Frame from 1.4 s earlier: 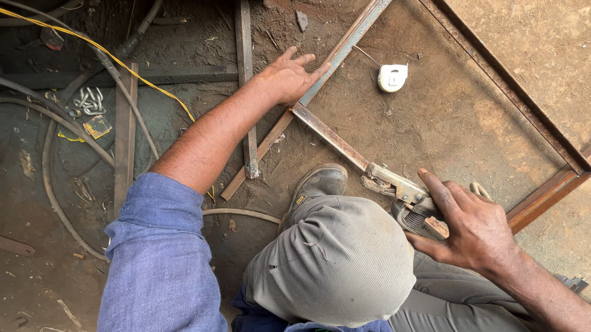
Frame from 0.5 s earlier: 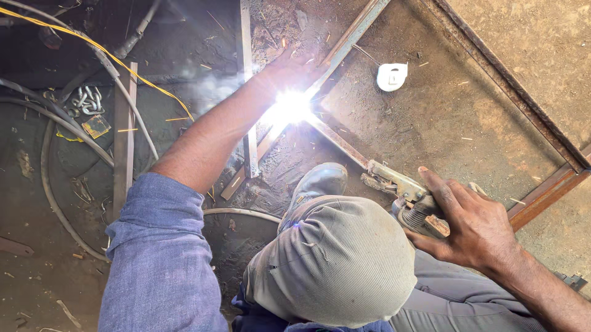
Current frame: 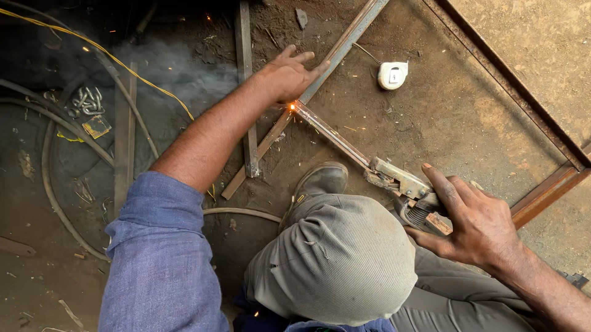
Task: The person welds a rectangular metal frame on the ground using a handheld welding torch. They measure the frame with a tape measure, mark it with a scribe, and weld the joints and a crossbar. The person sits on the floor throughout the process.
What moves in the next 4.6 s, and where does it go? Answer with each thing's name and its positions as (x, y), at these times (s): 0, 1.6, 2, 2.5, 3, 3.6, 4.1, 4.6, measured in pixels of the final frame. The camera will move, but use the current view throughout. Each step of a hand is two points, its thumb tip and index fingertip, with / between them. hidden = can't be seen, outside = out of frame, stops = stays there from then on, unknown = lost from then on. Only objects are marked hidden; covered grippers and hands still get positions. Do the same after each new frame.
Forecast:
welding electrode holder: (417, 194) outside (484, 309) (472, 307) stops
white tape measure: (392, 75) (392, 75) (387, 65) (397, 95) (419, 164) (451, 239) (498, 279) (480, 279)
left hand: (299, 83)/(328, 59) (348, 70)/(371, 51) (358, 87)/(393, 70) (394, 108)/(399, 83) (407, 147)/(399, 147) (293, 83)/(285, 68) (272, 68)/(272, 59) (285, 56)/(284, 49)
right hand: (407, 233)/(426, 163) outside (462, 313)/(480, 320) (488, 230)/(513, 227) (411, 171)/(425, 154) (442, 245)/(450, 233) (492, 286)/(492, 270) (475, 281)/(472, 267)

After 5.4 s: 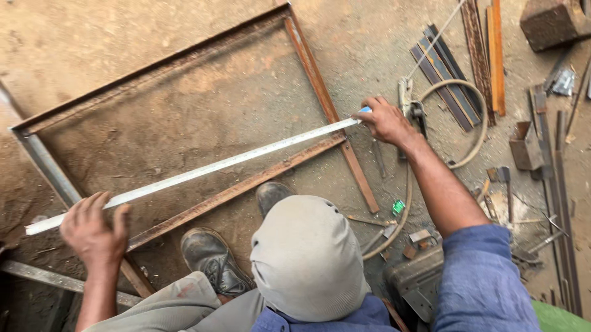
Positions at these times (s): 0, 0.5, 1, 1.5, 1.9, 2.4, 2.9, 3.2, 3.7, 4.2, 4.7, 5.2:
white tape measure: (366, 114) (297, 143) (259, 161) (235, 165) (236, 161) (247, 167) (220, 178) (211, 183) (203, 192) (219, 188) (275, 170) (272, 165)
left hand: (125, 214)/(105, 205) (101, 208)/(98, 185) (177, 211)/(155, 182) (225, 213)/(212, 193) (214, 221)/(201, 203) (209, 212)/(200, 198) (241, 210)/(220, 186) (238, 211)/(204, 184) (232, 214)/(188, 188) (156, 212)/(145, 192) (6, 239)/(12, 228) (138, 200)/(124, 196)
right hand: (367, 124)/(352, 117) (295, 152)/(278, 135) (264, 168)/(248, 152) (234, 170)/(225, 153) (232, 164)/(226, 152) (249, 170)/(236, 163) (214, 178)/(210, 163) (208, 189)/(198, 173) (202, 201)/(192, 184) (221, 193)/(216, 181) (278, 165)/(264, 158) (275, 171)/(260, 158)

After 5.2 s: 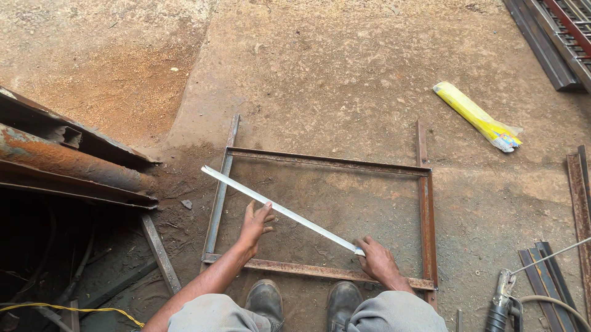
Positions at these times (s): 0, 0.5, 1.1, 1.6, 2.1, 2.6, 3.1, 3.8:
white tape measure: (362, 251) (360, 244) (358, 243) (367, 237) stops
grey-green hardcover notebook: hidden hidden hidden hidden hidden outside outside (328, 180)
left hand: (269, 205)/(256, 202) (270, 205)/(256, 202) (294, 195)/(295, 189) (324, 230)/(326, 219) (322, 222)/(326, 215) (315, 216)/(319, 211) (332, 211)/(336, 182) (317, 188)/(309, 186)
right hand: (361, 258)/(355, 239) (357, 251)/(356, 227) (360, 245)/(353, 234) (406, 226)/(407, 212) outside outside outside (376, 172)/(339, 158)

